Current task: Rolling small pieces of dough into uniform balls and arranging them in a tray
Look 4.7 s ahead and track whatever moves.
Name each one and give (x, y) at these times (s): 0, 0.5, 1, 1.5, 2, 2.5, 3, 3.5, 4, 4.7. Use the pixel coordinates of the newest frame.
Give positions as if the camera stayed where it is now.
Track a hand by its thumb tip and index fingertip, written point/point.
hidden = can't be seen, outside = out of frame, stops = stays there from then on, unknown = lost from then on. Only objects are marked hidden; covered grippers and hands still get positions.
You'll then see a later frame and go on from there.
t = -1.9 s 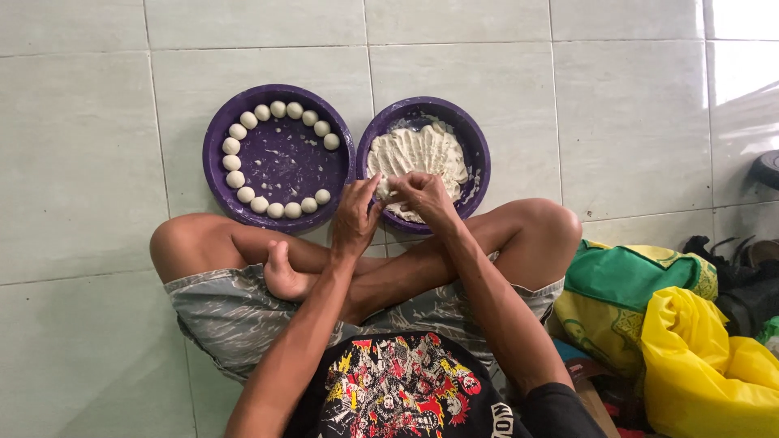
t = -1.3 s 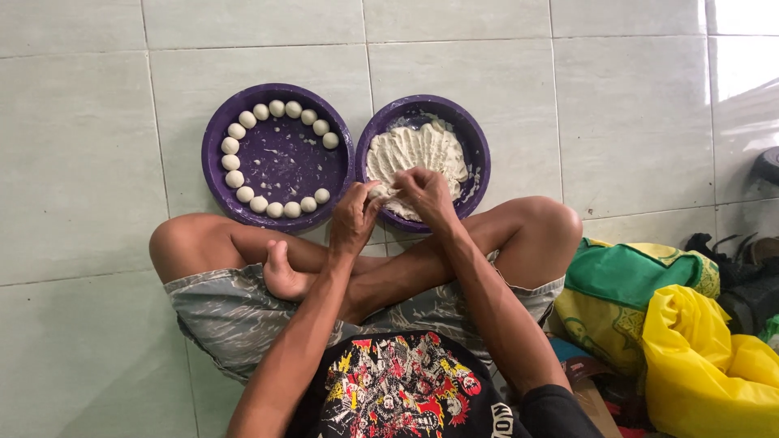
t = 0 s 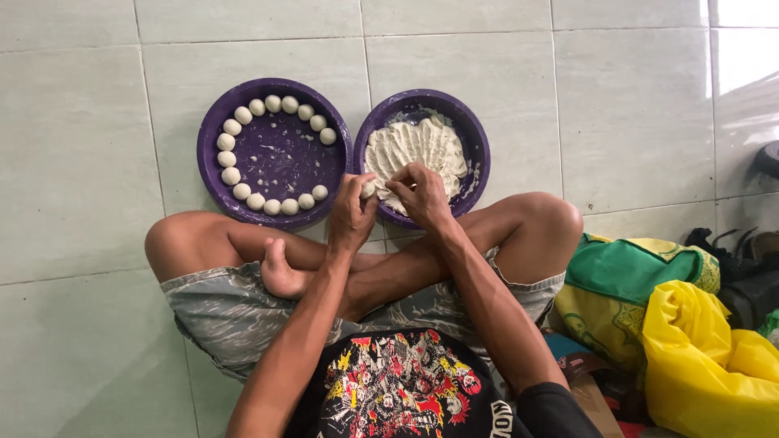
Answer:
small white dough ball: (368, 189) (361, 193) (360, 193) hidden hidden hidden hidden hidden (369, 231) hidden
left hand: (375, 191)/(376, 174) (375, 186)/(366, 173) (370, 185)/(368, 171) (386, 187)/(373, 153) (385, 202)/(375, 168) (363, 201)/(356, 162) (359, 199)/(351, 156) (374, 217)/(370, 166) (334, 209)/(340, 144) (380, 218)/(372, 153)
right hand: (388, 182)/(395, 180) (393, 176)/(391, 176) (393, 177)/(402, 185) (404, 154)/(392, 142) (406, 155)/(396, 127) (384, 183)/(362, 156) (378, 207)/(370, 173) (402, 163)/(391, 138) (388, 173)/(370, 144) (389, 192)/(370, 152)

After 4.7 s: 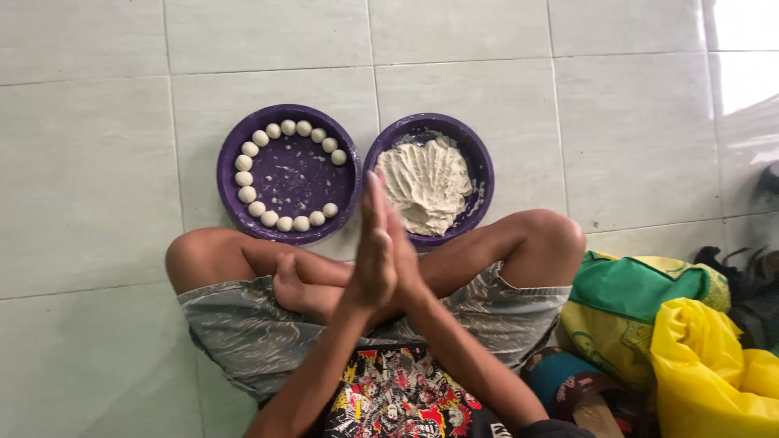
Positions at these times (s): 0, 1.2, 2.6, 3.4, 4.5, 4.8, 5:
small white dough ball: hidden (381, 255) (385, 237) (389, 242) (395, 247) (380, 252) (388, 253)
left hand: (384, 234)/(377, 173) (359, 226)/(363, 164) (375, 223)/(360, 177) (377, 235)/(374, 186) (377, 234)/(375, 178) (349, 219)/(355, 161) (357, 247)/(367, 185)
right hand: (392, 209)/(375, 172) (395, 215)/(375, 189) (422, 193)/(397, 150) (425, 180)/(402, 142) (431, 178)/(413, 143) (407, 194)/(388, 166) (425, 180)/(405, 148)

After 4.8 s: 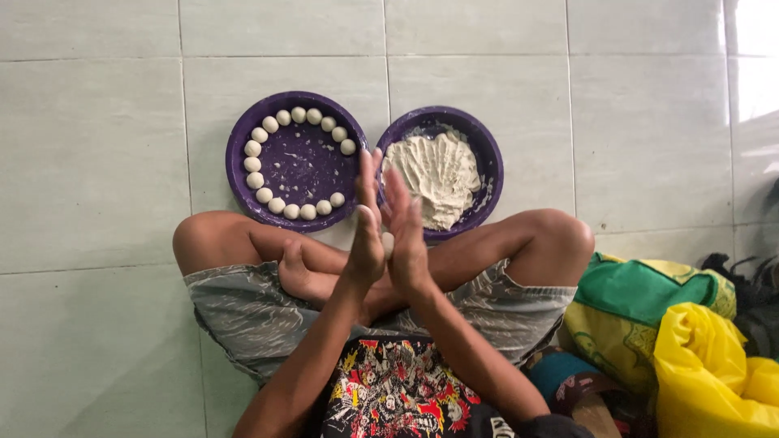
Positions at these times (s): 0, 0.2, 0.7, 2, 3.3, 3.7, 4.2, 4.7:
left hand: (358, 209)/(366, 151) (366, 237)/(377, 175) (371, 239)/(378, 181) (353, 205)/(360, 148) (367, 215)/(376, 160) (364, 216)/(370, 153) (357, 204)/(357, 151) (375, 217)/(376, 170)
right hand: (417, 186)/(399, 158) (436, 173)/(416, 140) (439, 184)/(410, 147) (426, 205)/(404, 162) (428, 201)/(405, 156) (414, 208)/(391, 169) (393, 220)/(378, 189) (430, 199)/(400, 156)

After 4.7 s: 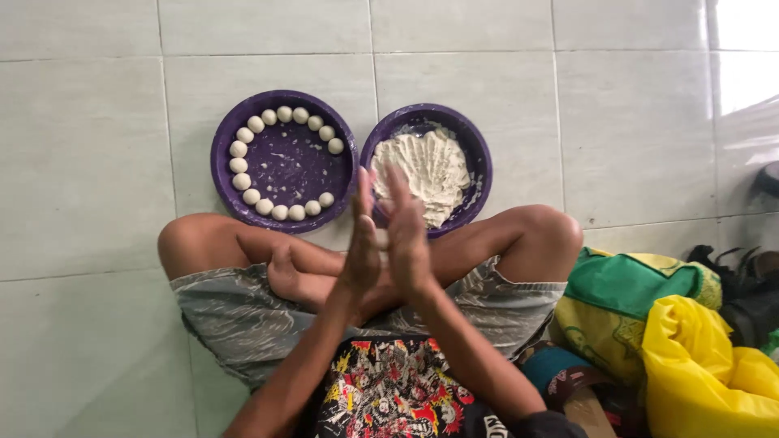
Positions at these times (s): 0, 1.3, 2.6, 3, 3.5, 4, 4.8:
small white dough ball: (381, 238) (375, 243) (370, 233) (369, 229) (361, 231) hidden hidden
left hand: (365, 217)/(365, 169) (356, 209)/(356, 159) (349, 203)/(350, 154) (339, 202)/(346, 152) (323, 189)/(329, 140) (353, 199)/(358, 152) (370, 207)/(369, 166)
right hand: (419, 198)/(388, 155) (383, 210)/(367, 186) (382, 218)/(369, 189) (398, 223)/(372, 183) (386, 232)/(367, 197) (385, 199)/(367, 152) (415, 188)/(397, 159)

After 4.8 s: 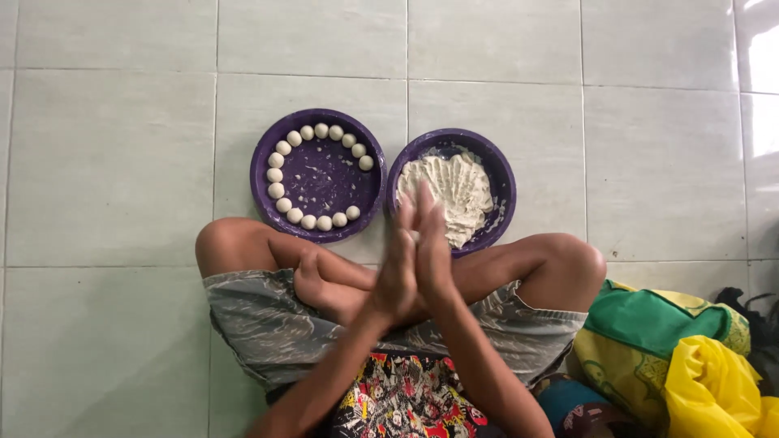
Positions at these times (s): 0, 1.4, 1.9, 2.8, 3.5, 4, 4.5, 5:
left hand: (399, 221)/(400, 182) (380, 206)/(382, 171) (392, 215)/(397, 180) (393, 232)/(396, 192) (414, 205)/(420, 161) (409, 204)/(414, 163) (411, 200)/(406, 166) (422, 205)/(418, 173)
right hand: (443, 205)/(426, 178) (390, 242)/(395, 204) (411, 219)/(410, 186) (410, 221)/(406, 190) (418, 220)/(421, 185) (423, 224)/(430, 195) (413, 205)/(416, 177) (427, 191)/(434, 164)

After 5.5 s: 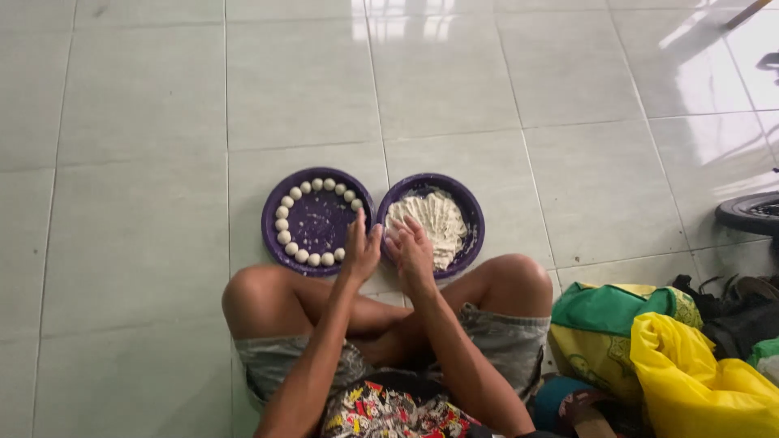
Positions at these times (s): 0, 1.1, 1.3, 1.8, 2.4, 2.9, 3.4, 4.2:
small white dough ball: hidden hidden hidden (399, 248) hidden hidden (389, 254) (357, 231)
left hand: (381, 229)/(364, 211) (381, 214)/(378, 197) (390, 215)/(378, 187) (371, 210)/(383, 176) (383, 219)/(384, 184) (385, 233)/(380, 204) (355, 242)/(360, 236) (361, 234)/(349, 227)
right hand: (401, 233)/(408, 217) (386, 229)/(382, 211) (413, 211)/(404, 199) (420, 220)/(397, 207) (413, 219)/(397, 203) (400, 235)/(381, 229) (385, 253)/(380, 239) (391, 241)/(386, 234)

